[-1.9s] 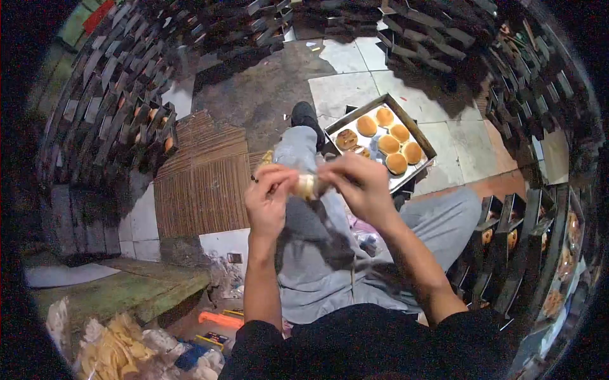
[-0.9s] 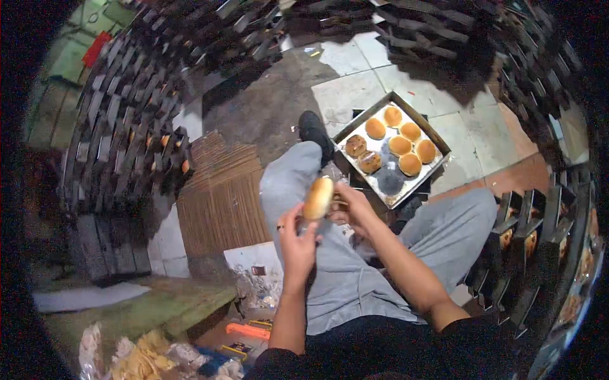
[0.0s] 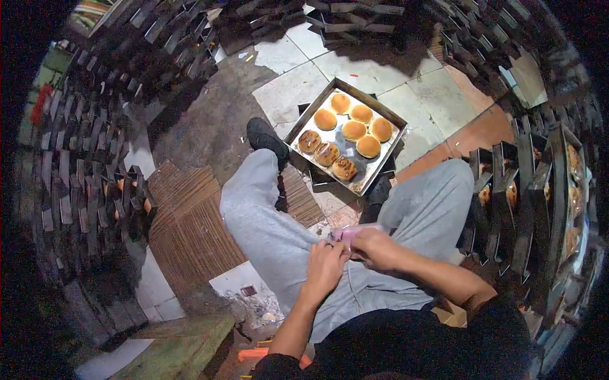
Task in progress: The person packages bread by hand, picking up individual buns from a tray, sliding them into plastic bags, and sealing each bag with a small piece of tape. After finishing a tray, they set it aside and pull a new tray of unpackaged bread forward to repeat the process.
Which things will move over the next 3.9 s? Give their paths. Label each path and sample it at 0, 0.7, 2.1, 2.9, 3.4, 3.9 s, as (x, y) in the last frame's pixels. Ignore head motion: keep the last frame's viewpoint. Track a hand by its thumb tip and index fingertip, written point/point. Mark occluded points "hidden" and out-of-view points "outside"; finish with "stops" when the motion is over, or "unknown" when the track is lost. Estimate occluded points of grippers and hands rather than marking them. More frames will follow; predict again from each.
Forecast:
round golden bun: (325, 120) (325, 120) (308, 179) (299, 178) (295, 164) (257, 180)
clear printed plastic bag: (341, 239) (339, 194) (251, 153) (291, 164) (303, 162) (260, 176)
left hand: (347, 257)/(341, 250) (360, 214)/(373, 190) (216, 146)/(234, 131) (264, 179)/(279, 163) (278, 173)/(282, 161) (227, 206)/(253, 177)
right hand: (355, 258)/(352, 246) (360, 230)/(357, 186) (319, 172)/(314, 155) (309, 209)/(289, 188) (303, 207)/(287, 183) (329, 255)/(323, 248)

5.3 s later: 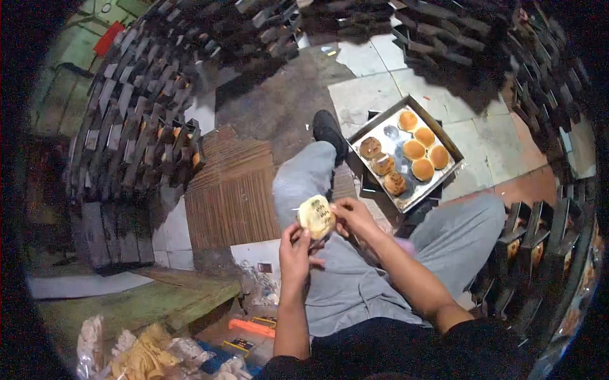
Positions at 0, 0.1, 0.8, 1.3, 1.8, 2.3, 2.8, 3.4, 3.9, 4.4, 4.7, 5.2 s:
round golden bun: (316, 217) (334, 206) (392, 134) stops
round golden bun: (422, 169) (422, 169) (422, 169) (422, 169) (422, 169) (422, 169) (422, 169) (416, 173) (426, 170) (342, 192) (360, 169) (327, 182)
clear printed plastic bag: (316, 217) (334, 206) (392, 134) stops
clear printed plastic bag: hidden hidden hidden hidden (393, 238) (402, 221) (309, 134) (333, 130) (338, 135) (334, 179) (357, 169) (326, 184)
left hand: (306, 226)/(306, 225) (328, 225)/(325, 213) (348, 228)/(349, 222) (403, 211)/(403, 208) (386, 234)/(386, 228) (388, 230)/(406, 215) (291, 124)/(305, 120) (311, 117)/(326, 113) (316, 127)/(333, 123) (306, 169)/(331, 161) (334, 172)/(356, 163) (299, 180)/(329, 168)
right hand: (336, 201)/(333, 210) (352, 189)/(344, 196) (395, 178)/(401, 176) (384, 257)/(386, 250) (403, 234)/(404, 222) (390, 247)/(395, 213) (386, 159)/(387, 156) (427, 171)/(423, 172) (443, 176)/(438, 165) (354, 225)/(340, 202) (356, 205)/(353, 184) (363, 223)/(361, 214)

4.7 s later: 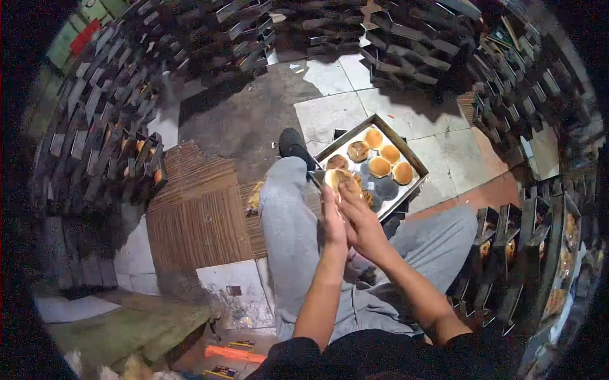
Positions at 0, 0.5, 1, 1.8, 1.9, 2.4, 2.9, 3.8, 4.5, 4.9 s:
round golden bun: (341, 185) (309, 197) (301, 230) (288, 233) (295, 230) (378, 194) (384, 190) stops
clear printed plastic bag: (339, 185) (307, 197) (301, 227) (288, 233) (295, 230) (378, 194) (384, 190) stops
clear printed plastic bag: hidden hidden hidden hidden hidden hidden (360, 263) (383, 206) (299, 138) (320, 140)
left hand: (316, 189)/(335, 180) (286, 198)/(315, 185) (286, 230)/(286, 224) (275, 247)/(273, 251) (296, 245)/(289, 241) (363, 267)/(362, 260) (359, 279)/(357, 274) (387, 208)/(382, 184) (281, 130)/(294, 128) (304, 131)/(315, 130)
right hand: (340, 221)/(337, 201) (354, 238)/(351, 228) (328, 230)/(326, 222) (310, 219)/(309, 228) (316, 215)/(313, 223) (391, 190)/(388, 194) (368, 272)/(365, 264) (370, 233)/(383, 186) (403, 162)/(410, 165) (418, 179)/(412, 175)

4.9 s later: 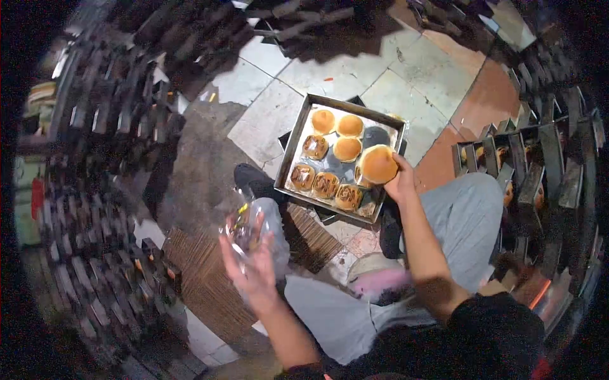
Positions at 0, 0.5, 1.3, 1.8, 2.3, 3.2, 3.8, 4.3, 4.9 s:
round golden bun: (378, 164) (294, 298) (293, 268) (293, 322) (300, 361) (279, 316) (286, 345) (272, 309) (337, 230)
clear printed plastic bag: (244, 228) (261, 260) (297, 264) (293, 318) (301, 356) (280, 313) (287, 342) (273, 309) (337, 230)
left hand: (218, 241)/(232, 216) (229, 290)/(244, 261) (267, 285)/(276, 260) (288, 338)/(285, 327) (292, 375)/(280, 372) (268, 341)/(268, 344) (268, 363)/(263, 365) (265, 340)/(266, 343) (337, 327)/(312, 317)
right hand: (394, 154)/(384, 151) (325, 329)/(304, 318) (334, 334)/(329, 329) (307, 328)/(303, 324) (313, 371)/(310, 371) (303, 306)/(305, 306) (305, 344)/(304, 340) (294, 291)/(298, 292) (335, 223)/(332, 216)

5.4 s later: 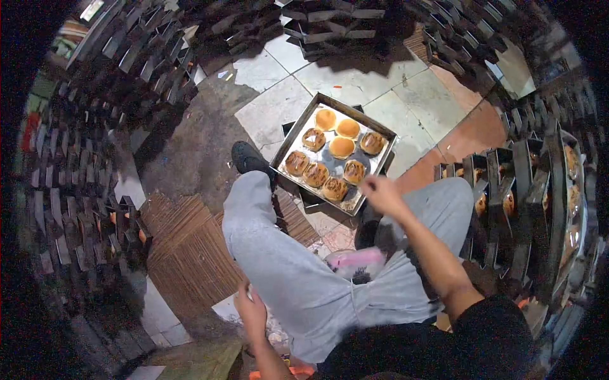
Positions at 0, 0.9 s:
left hand: (257, 296)/(250, 288) (348, 256)/(346, 249)
right hand: (364, 190)/(368, 189) (371, 264)/(371, 251)

